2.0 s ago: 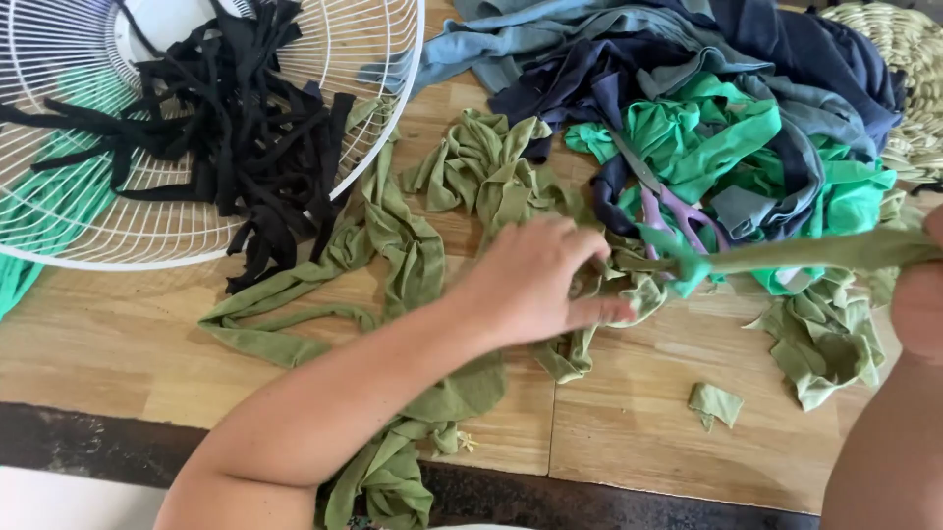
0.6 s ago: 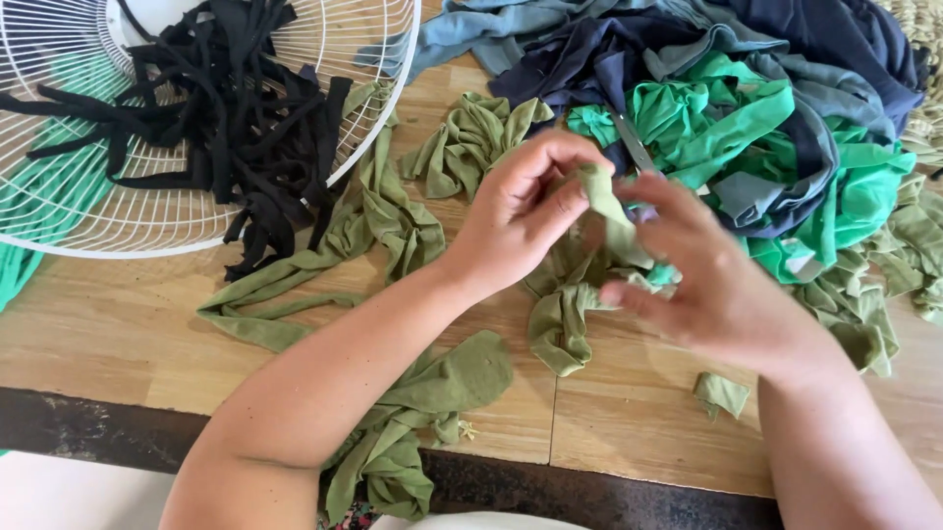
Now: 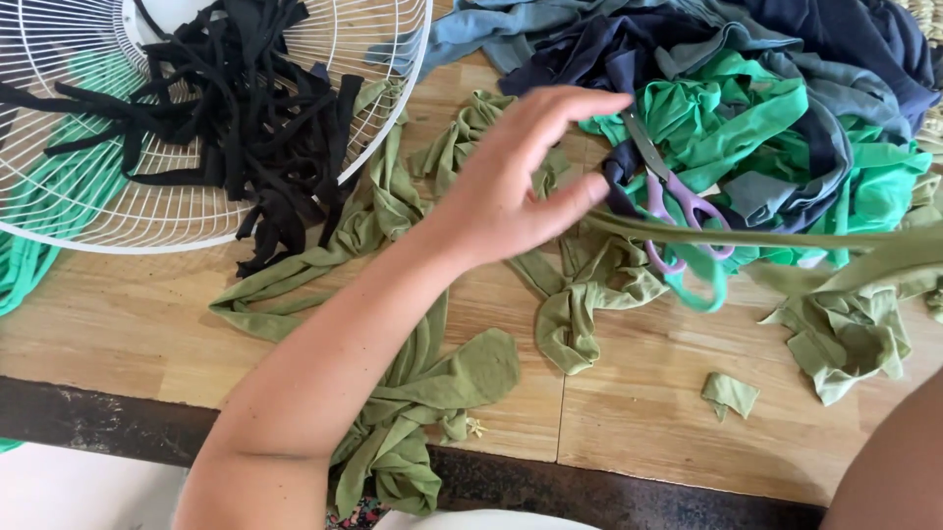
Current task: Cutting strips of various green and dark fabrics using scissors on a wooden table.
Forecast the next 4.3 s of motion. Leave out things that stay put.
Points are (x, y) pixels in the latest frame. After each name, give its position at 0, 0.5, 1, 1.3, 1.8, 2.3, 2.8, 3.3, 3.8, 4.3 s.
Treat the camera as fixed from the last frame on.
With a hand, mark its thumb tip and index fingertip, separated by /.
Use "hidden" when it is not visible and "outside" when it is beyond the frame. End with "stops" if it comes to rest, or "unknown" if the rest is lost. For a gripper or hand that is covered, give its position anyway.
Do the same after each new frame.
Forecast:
olive green fabric strip: (614, 182) (601, 152) (554, 133) (732, 170) (634, 154) (578, 78) (670, 136) (675, 194) (558, 167) (600, 141)
left hand: (605, 180)/(619, 104) (524, 109)/(517, 122) (438, 50)/(454, 67) (457, 54)/(457, 66) (572, 178)/(593, 179) (490, 77)/outside (474, 66)/(426, 2) (526, 108)/(523, 68) (526, 95)/(553, 73) (553, 130)/(588, 84)

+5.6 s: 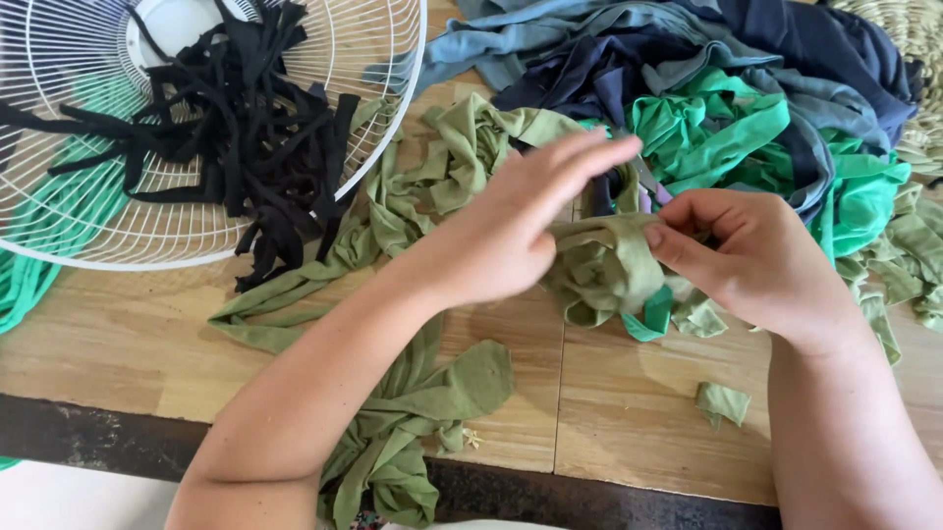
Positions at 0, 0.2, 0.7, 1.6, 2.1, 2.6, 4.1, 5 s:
olive green fabric strip: (611, 262) (623, 291) (635, 242) (617, 224) (619, 231) (598, 229) (604, 238) (623, 247)
left hand: (554, 239)/(647, 149) (629, 238)/(648, 140) (533, 224)/(595, 191) (613, 215)/(603, 205) (591, 217)/(602, 193) (594, 198)/(601, 199) (601, 205)/(606, 169) (618, 238)/(615, 211)
right hand: (652, 241)/(642, 243) (646, 272)/(661, 292) (687, 233)/(689, 252) (634, 237)/(642, 172) (657, 206)/(643, 203) (624, 224)/(619, 202) (615, 227)/(621, 206) (634, 218)/(636, 204)

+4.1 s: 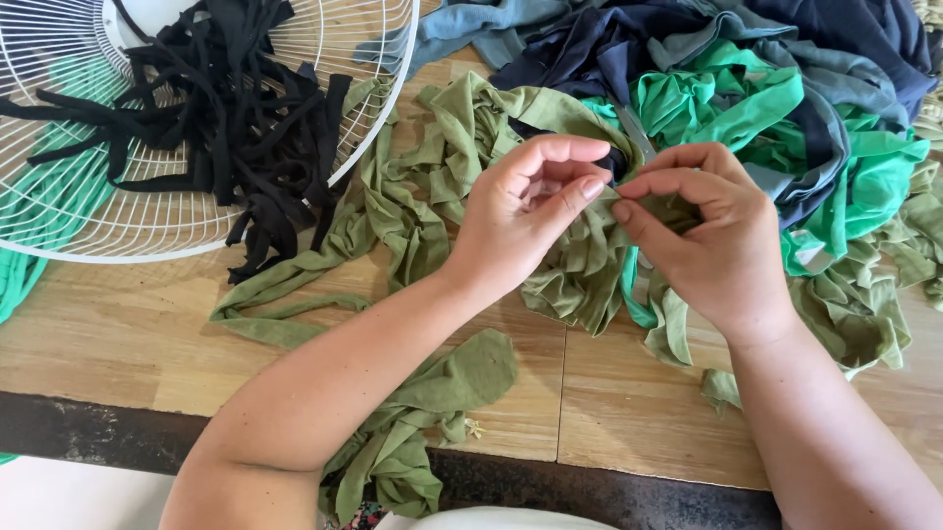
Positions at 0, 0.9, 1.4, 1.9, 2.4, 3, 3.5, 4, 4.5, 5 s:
purple-handled scissors: (637, 138) (637, 138) (637, 138) (707, 166) (640, 204) (627, 223) (626, 222) (630, 213) (642, 145) (642, 145)
olive green fabric strip: (607, 228) (626, 237) (595, 231) (585, 229) (564, 208) (573, 224) (573, 223) (569, 216) (583, 235) (583, 205)
left hand: (603, 194)/(609, 156) (622, 228)/(619, 201) (599, 210)/(601, 196) (593, 209)/(594, 198) (569, 169)/(577, 148) (582, 190)/(591, 169) (580, 189)/(585, 175) (574, 177)/(581, 162) (579, 189)/(593, 181) (575, 186)/(585, 176)
right hand: (618, 217)/(624, 194) (638, 207)/(640, 192) (718, 234)/(721, 223) (731, 234)/(741, 228) (633, 297)/(651, 242) (622, 262)/(667, 261) (623, 262)/(665, 265) (635, 253)/(648, 262) (731, 187)/(784, 110) (658, 207)/(635, 133)

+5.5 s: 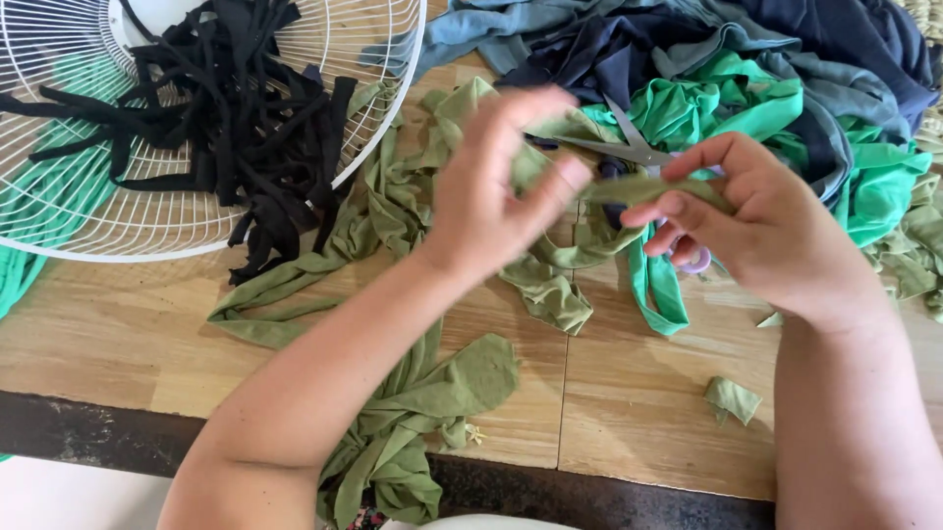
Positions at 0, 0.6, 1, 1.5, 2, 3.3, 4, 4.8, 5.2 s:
olive green fabric strip: (626, 191) (620, 198) (609, 204) (610, 200) (599, 202) (611, 196) (598, 218) (565, 213) (564, 217)
left hand: (566, 151)/(536, 90) (620, 216)/(616, 200) (617, 229)/(599, 216) (604, 196)/(609, 182) (621, 230)/(607, 184) (599, 191)/(614, 162) (601, 197)/(610, 164) (571, 171)/(579, 153) (572, 177)/(578, 159)
right hand: (675, 206)/(665, 170) (665, 183)/(644, 166) (634, 211)/(627, 192) (658, 181)/(647, 172) (640, 201)/(640, 180) (625, 201)/(632, 178) (629, 192)/(637, 173) (700, 200)/(707, 189) (679, 231)/(732, 166)

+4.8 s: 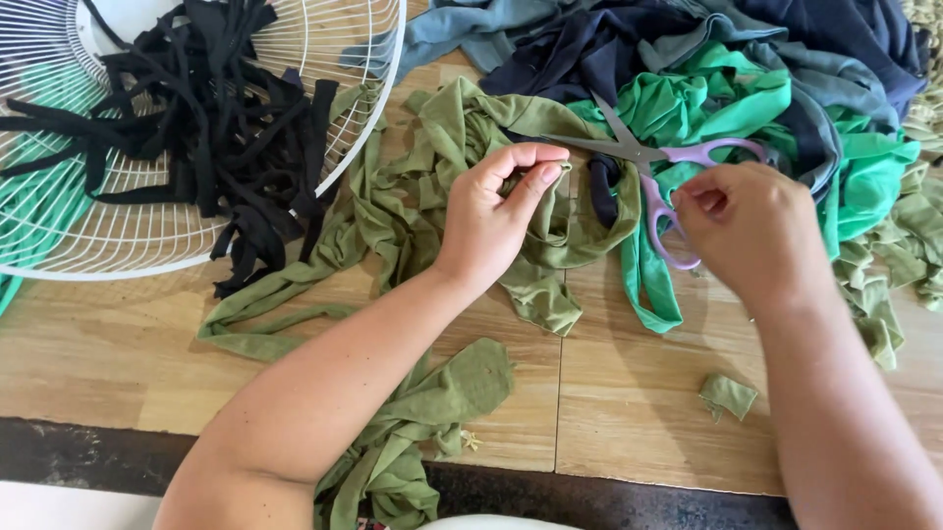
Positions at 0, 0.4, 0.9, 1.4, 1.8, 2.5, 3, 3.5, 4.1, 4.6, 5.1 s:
purple-handled scissors: (645, 155) (646, 161) (688, 153) (627, 185) (589, 199) (586, 202) (645, 167) (633, 167) stops
olive green fabric strip: (553, 213) (551, 218) (540, 211) (540, 204) (548, 211) (549, 215) (555, 211) (567, 211) (596, 208) (583, 188) (579, 195)
left hand: (557, 171)/(565, 152) (558, 177)/(564, 158) (537, 164)/(536, 140) (536, 158)/(541, 144) (545, 163)/(555, 151) (546, 166)/(556, 163) (559, 182)/(566, 166) (561, 184)/(574, 163) (553, 218)/(574, 116) (580, 210)/(546, 111) (572, 180)/(567, 174)
right hand: (690, 196)/(696, 184) (669, 227)/(722, 160) (710, 211)/(728, 182) (639, 207)/(689, 183) (593, 226)/(649, 214) (597, 224)/(648, 236) (683, 219)/(729, 171) (586, 199)/(584, 147) (572, 201)/(582, 189) (615, 189)/(616, 177) (571, 198)/(584, 171)

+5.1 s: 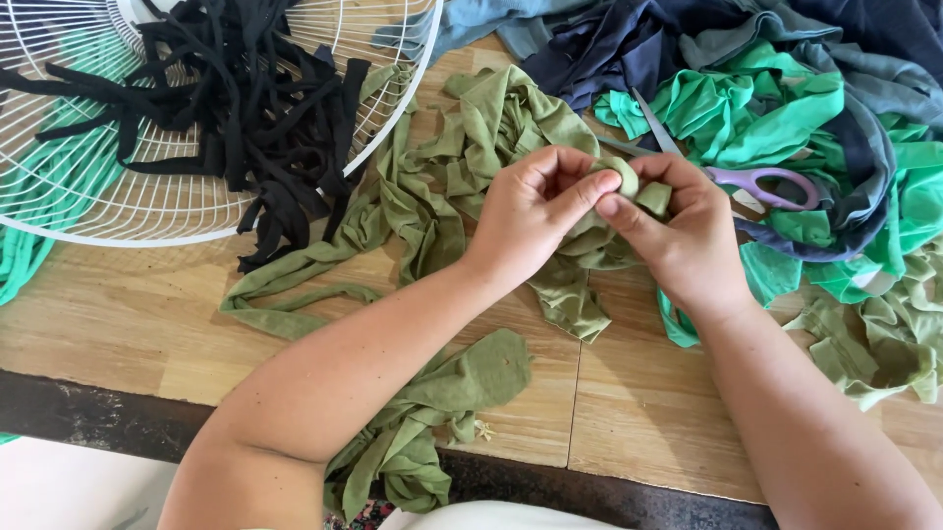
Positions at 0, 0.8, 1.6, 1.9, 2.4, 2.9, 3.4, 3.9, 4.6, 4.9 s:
olive green fabric strip: (616, 194) (616, 189) (598, 201) (608, 217) (604, 213) (598, 212) (642, 193) (542, 204) (593, 198) (628, 133)
left hand: (611, 178)/(606, 172) (619, 177)/(591, 137) (583, 153)/(590, 157) (602, 174)/(608, 168) (597, 206)/(610, 168) (576, 183)/(606, 168) (605, 198)/(612, 190) (561, 117)/(572, 106) (553, 153)/(574, 158) (499, 94)/(517, 111)
right hand: (607, 197)/(621, 170) (638, 176)/(643, 167) (629, 180)/(633, 173) (613, 194)/(641, 149) (625, 193)/(643, 198) (621, 184)/(613, 170) (732, 132)/(722, 136) (583, 251)/(579, 243) (710, 170)/(683, 149) (838, 138)/(826, 114)

